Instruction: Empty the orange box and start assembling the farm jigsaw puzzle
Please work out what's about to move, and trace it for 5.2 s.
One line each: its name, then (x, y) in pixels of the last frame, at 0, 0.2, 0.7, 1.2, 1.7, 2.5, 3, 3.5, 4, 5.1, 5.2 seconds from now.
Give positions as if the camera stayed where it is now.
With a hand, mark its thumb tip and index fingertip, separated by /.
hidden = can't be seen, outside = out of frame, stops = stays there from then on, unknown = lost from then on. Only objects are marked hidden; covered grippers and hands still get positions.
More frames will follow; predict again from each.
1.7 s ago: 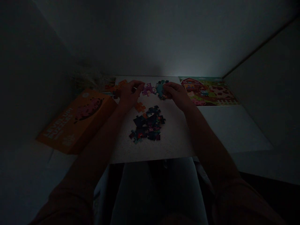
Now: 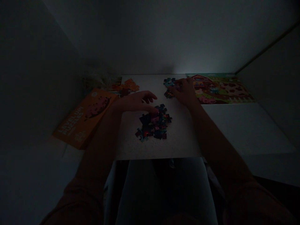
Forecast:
bunch of orange-backed puzzle pieces: (128, 87) (129, 86) (151, 94) (151, 95) (151, 92) (147, 90) (148, 87) (147, 86) (147, 88) (143, 84) (142, 85)
white and teal puzzle piece: hidden hidden hidden hidden hidden (157, 91) (163, 90) (157, 105) (153, 108) stops
orange-backed puzzle piece: hidden hidden hidden hidden hidden hidden hidden hidden (157, 90) (162, 85) (162, 87)
left hand: (155, 106)/(153, 100) (143, 90)/(139, 85) (152, 101)/(154, 92) (147, 98)/(144, 91) (150, 96)/(146, 87) (147, 86)/(149, 88) (146, 85)/(145, 87) (145, 83)/(144, 86) (148, 82)/(149, 87) (146, 81)/(144, 82) (144, 81)/(142, 81)
right hand: (167, 88)/(174, 84) (165, 89)/(172, 85) (163, 90)/(169, 88) (153, 100)/(159, 90) (155, 96)/(158, 90) (158, 95)/(156, 88) (163, 85)/(164, 85) (158, 92)/(161, 94) (158, 90)/(162, 94) (162, 86)/(164, 89) (162, 86)/(163, 88)

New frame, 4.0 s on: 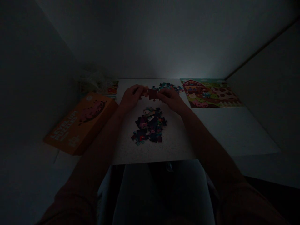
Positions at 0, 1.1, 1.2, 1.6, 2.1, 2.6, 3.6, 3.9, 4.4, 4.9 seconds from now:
orange-backed puzzle piece: (153, 94) (157, 89) (158, 91) hidden hidden hidden hidden hidden hidden hidden
orange-backed puzzle piece: hidden hidden hidden hidden (154, 93) (148, 110) hidden hidden hidden hidden
left hand: (144, 87)/(145, 91) (142, 86)/(140, 86) (140, 85)/(139, 85) (145, 88)/(138, 86) (145, 86)/(141, 87) (145, 84)/(140, 88) (138, 78)/(139, 87) (147, 96)/(148, 96) (154, 128)/(147, 112) (151, 128)/(149, 115)
right hand: (154, 94)/(158, 98) (157, 91)/(160, 93) (158, 91)/(158, 92) (152, 100)/(152, 99) (155, 91)/(158, 96) (158, 101)/(154, 98) (156, 96)/(158, 94) (147, 123)/(144, 111) (180, 128)/(174, 117) (168, 133)/(164, 124)

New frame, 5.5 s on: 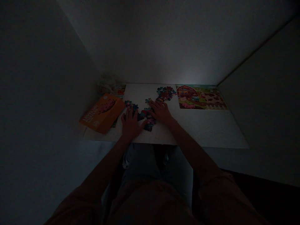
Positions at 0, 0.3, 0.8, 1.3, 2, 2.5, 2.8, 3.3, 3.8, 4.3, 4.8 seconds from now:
teal and yellow puzzle piece: hidden hidden hidden (167, 117) (167, 117) (167, 117) (167, 117) (167, 117) (168, 117) (172, 117) (175, 117)
left hand: (145, 120)/(138, 110) (147, 121)/(146, 112) (148, 122)/(145, 113) (148, 127)/(148, 117) (147, 126)/(152, 119) (147, 126)/(151, 120) (148, 127)/(153, 123) (149, 127)/(149, 116) (157, 136)/(158, 123) (162, 134)/(162, 121) (149, 123)/(144, 111)
right hand: (149, 110)/(148, 103) (164, 120)/(162, 114) (166, 125)/(164, 117) (178, 126)/(173, 122) (159, 103)/(159, 97) (162, 105)/(160, 100) (153, 106)/(151, 100) (173, 125)/(172, 117) (169, 127)/(167, 118) (170, 127)/(172, 117) (164, 134)/(166, 122)

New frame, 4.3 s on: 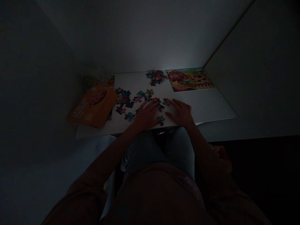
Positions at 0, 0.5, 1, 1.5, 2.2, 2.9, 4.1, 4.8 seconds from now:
teal and yellow puzzle piece: (167, 102) (171, 101) (177, 100) stops
red and navy puzzle piece: (156, 101) (158, 101) (158, 101) (162, 100) (164, 100) stops
green and navy puzzle piece: (160, 120) (160, 119) (162, 117) (162, 115) (163, 113) (164, 113) (168, 108) (168, 108)
teal patterned puzzle piece: hidden hidden hidden (140, 120) (140, 120) (140, 120) hidden (137, 111)
left hand: (160, 119)/(159, 107) (146, 112)/(138, 100) (138, 104)/(129, 97) (138, 102)/(130, 95) (137, 97)/(128, 90) (144, 101)/(140, 93) (148, 119)/(148, 108) (137, 116)/(132, 106)
right hand: (166, 112)/(167, 102) (162, 120)/(162, 108) (165, 114)/(169, 102) (164, 116)/(162, 106) (165, 114)/(165, 102) (166, 114)/(165, 104) (171, 108)/(171, 102) (170, 111)/(168, 110)

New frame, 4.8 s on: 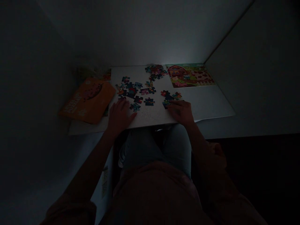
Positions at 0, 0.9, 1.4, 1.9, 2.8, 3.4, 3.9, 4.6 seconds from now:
teal patterned puzzle piece: (135, 107) (141, 110) (140, 112) (139, 112) (137, 116) (133, 117) (130, 116) (134, 116)
left hand: (135, 113)/(130, 101) (142, 121)/(141, 110) (137, 116)/(134, 109) (136, 116)/(137, 108) (134, 118)/(137, 112) (135, 120)/(131, 112) (131, 119)/(129, 111) (134, 120)/(132, 112)
right hand: (169, 108)/(166, 106) (170, 108)/(169, 103) (170, 107)/(172, 101) (178, 103)/(179, 98) (181, 102)/(183, 99) (178, 104)/(180, 101) (148, 92)/(147, 89) (140, 83)/(145, 82)

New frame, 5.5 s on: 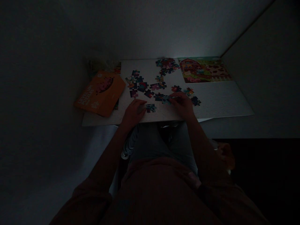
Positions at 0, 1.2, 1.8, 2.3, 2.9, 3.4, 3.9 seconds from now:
teal patterned puzzle piece: (151, 108) (135, 109) (140, 109) (142, 109) stops
teal and navy puzzle piece: (166, 99) (151, 108) (154, 107) (158, 109) (158, 107) (151, 109) (149, 109)
left hand: (144, 109)/(146, 103) (137, 112)/(134, 103) (141, 113)/(139, 105) stops
right hand: (169, 100)/(171, 97) (154, 112)/(153, 104) (157, 108)/(157, 102) (156, 108)/(160, 100) (157, 111)/(160, 104) (152, 113)/(152, 107) (151, 113)/(147, 111)

